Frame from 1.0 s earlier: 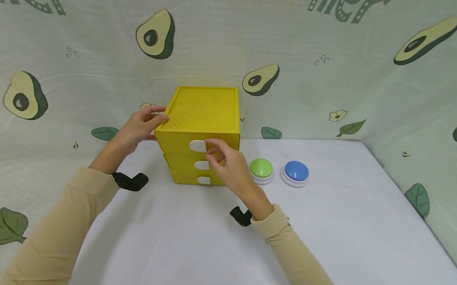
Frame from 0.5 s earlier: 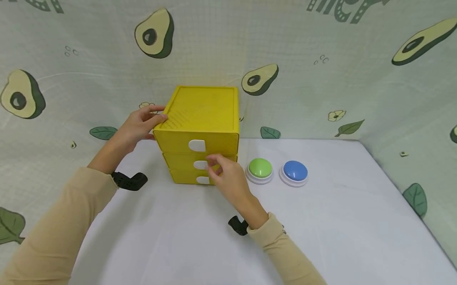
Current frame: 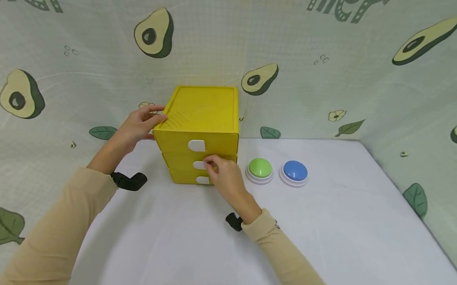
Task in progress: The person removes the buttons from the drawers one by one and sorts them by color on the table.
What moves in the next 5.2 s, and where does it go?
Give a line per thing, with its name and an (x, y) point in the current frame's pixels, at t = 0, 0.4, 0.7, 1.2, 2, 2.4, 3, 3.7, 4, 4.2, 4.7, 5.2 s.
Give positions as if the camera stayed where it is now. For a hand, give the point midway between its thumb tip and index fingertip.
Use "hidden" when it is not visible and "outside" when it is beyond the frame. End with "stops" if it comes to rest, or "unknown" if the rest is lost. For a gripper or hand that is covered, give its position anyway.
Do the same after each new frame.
yellow drawer with white handle: (199, 163) (198, 163) (199, 164) (199, 166) (198, 174) (197, 180) (196, 182) (196, 186) (196, 189) (196, 191) stops
right hand: (205, 165) (205, 165) (205, 166) (205, 169) (204, 180) (203, 188) (203, 193) (202, 199) (202, 204) (202, 206) (201, 209) (202, 212)

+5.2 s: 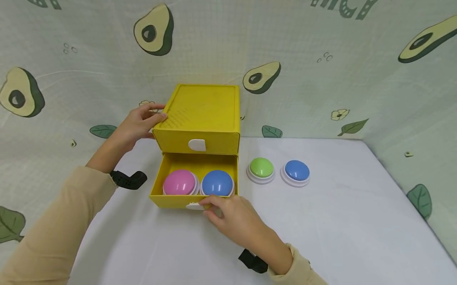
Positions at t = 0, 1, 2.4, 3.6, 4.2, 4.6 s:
blue button with white base: (217, 184) (216, 184) (215, 179) (263, 178) (293, 190) (299, 199)
right hand: (203, 213) (216, 187) (213, 186) (268, 185) (296, 197) (303, 204)

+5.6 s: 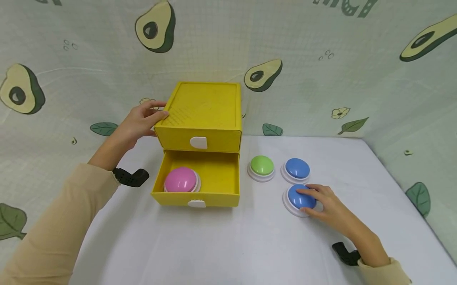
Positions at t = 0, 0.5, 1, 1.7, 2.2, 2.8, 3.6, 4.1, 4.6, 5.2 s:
right hand: (304, 205) (305, 200) (296, 194) (248, 194) (210, 188) (184, 179) (176, 186) (177, 187) (176, 187) (180, 180)

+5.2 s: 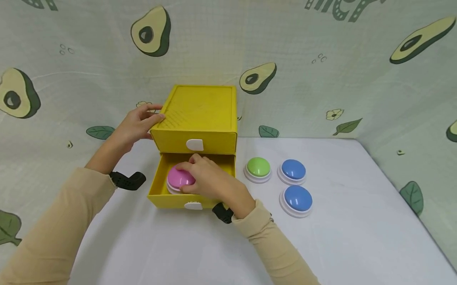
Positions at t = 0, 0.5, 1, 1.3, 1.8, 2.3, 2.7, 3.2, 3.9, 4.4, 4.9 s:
pink button with white base: (183, 179) (192, 173) (206, 170) (224, 168) (252, 167) (279, 164) (292, 163) (308, 163) (323, 169) (328, 174) (327, 175)
right hand: (176, 182) (186, 175) (202, 172) (221, 170) (252, 170) (282, 166) (295, 162) (312, 161) (328, 166) (332, 171) (331, 171)

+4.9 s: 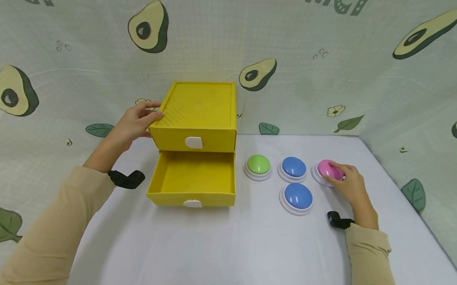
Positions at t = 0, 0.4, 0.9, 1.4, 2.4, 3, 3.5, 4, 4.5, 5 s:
right hand: (332, 169) (331, 169) (332, 168) (333, 168) (313, 160) (288, 165) (259, 183) (215, 210) (196, 213) (195, 208)

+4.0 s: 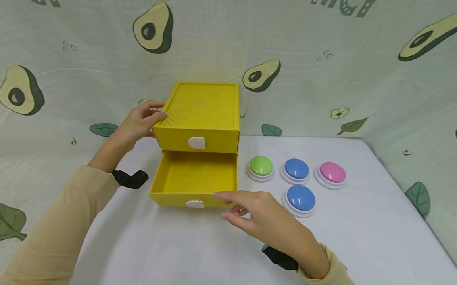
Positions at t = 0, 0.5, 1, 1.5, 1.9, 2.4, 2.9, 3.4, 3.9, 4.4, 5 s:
yellow drawer with white handle: (195, 192) (195, 192) (195, 192) (195, 191) (196, 186) (198, 176) (198, 167) (199, 161) stops
right hand: (218, 211) (199, 214) (198, 209) (197, 206) (196, 198) (199, 186) (202, 173) (203, 166) stops

